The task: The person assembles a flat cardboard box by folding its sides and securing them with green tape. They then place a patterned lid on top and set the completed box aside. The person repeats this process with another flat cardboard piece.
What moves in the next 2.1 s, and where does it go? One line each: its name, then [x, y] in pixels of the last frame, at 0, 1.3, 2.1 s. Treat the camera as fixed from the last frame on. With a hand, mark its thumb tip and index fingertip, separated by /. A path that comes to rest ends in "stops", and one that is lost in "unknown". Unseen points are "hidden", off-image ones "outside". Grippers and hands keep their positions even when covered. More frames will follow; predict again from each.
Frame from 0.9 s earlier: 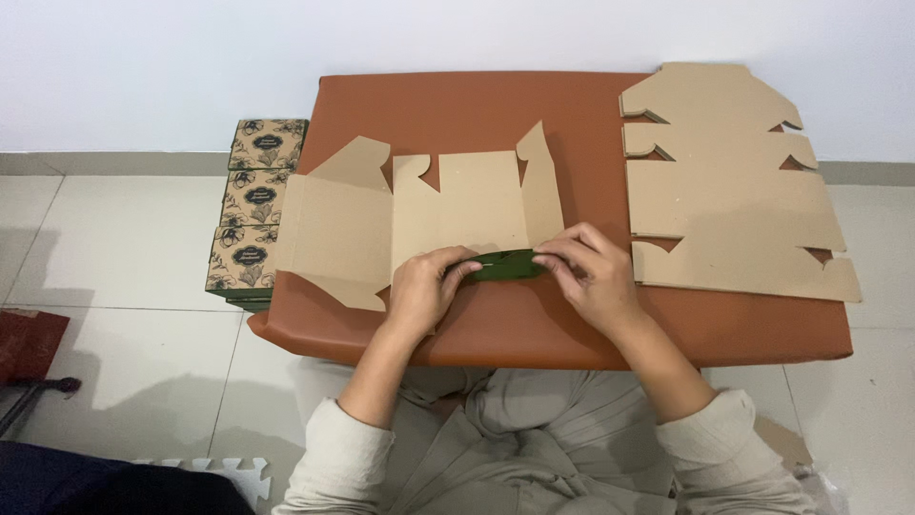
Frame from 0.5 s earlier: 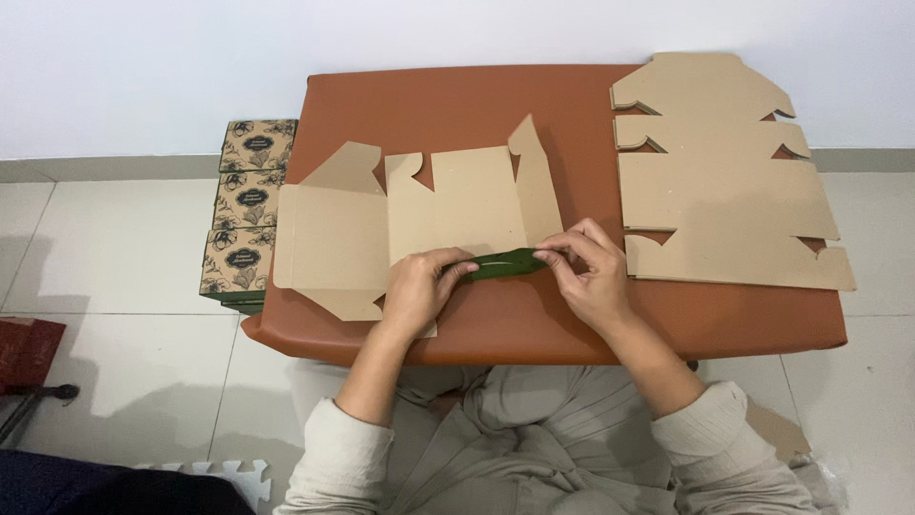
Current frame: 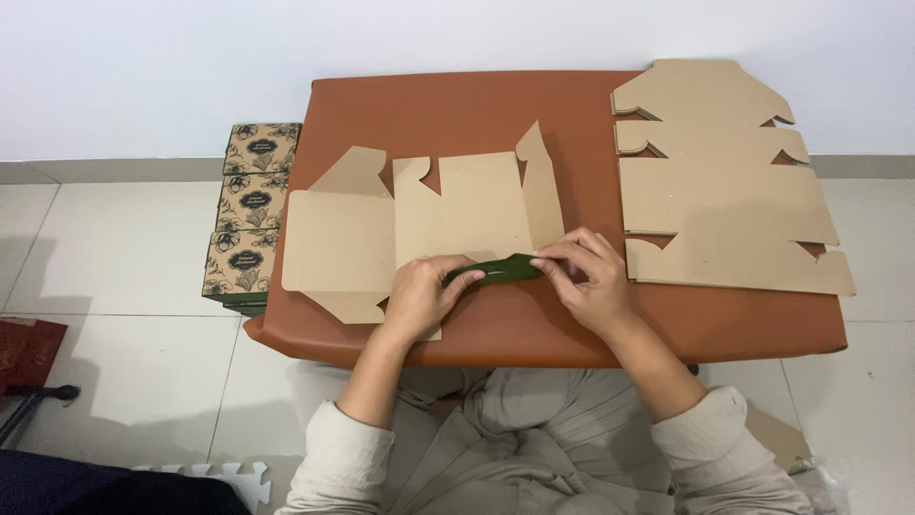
left hand: [477, 273]/[480, 274] [483, 272]/[502, 273] [483, 274]/[504, 280]
right hand: [535, 257]/[535, 255] [526, 266]/[521, 267] [521, 281]/[516, 276]

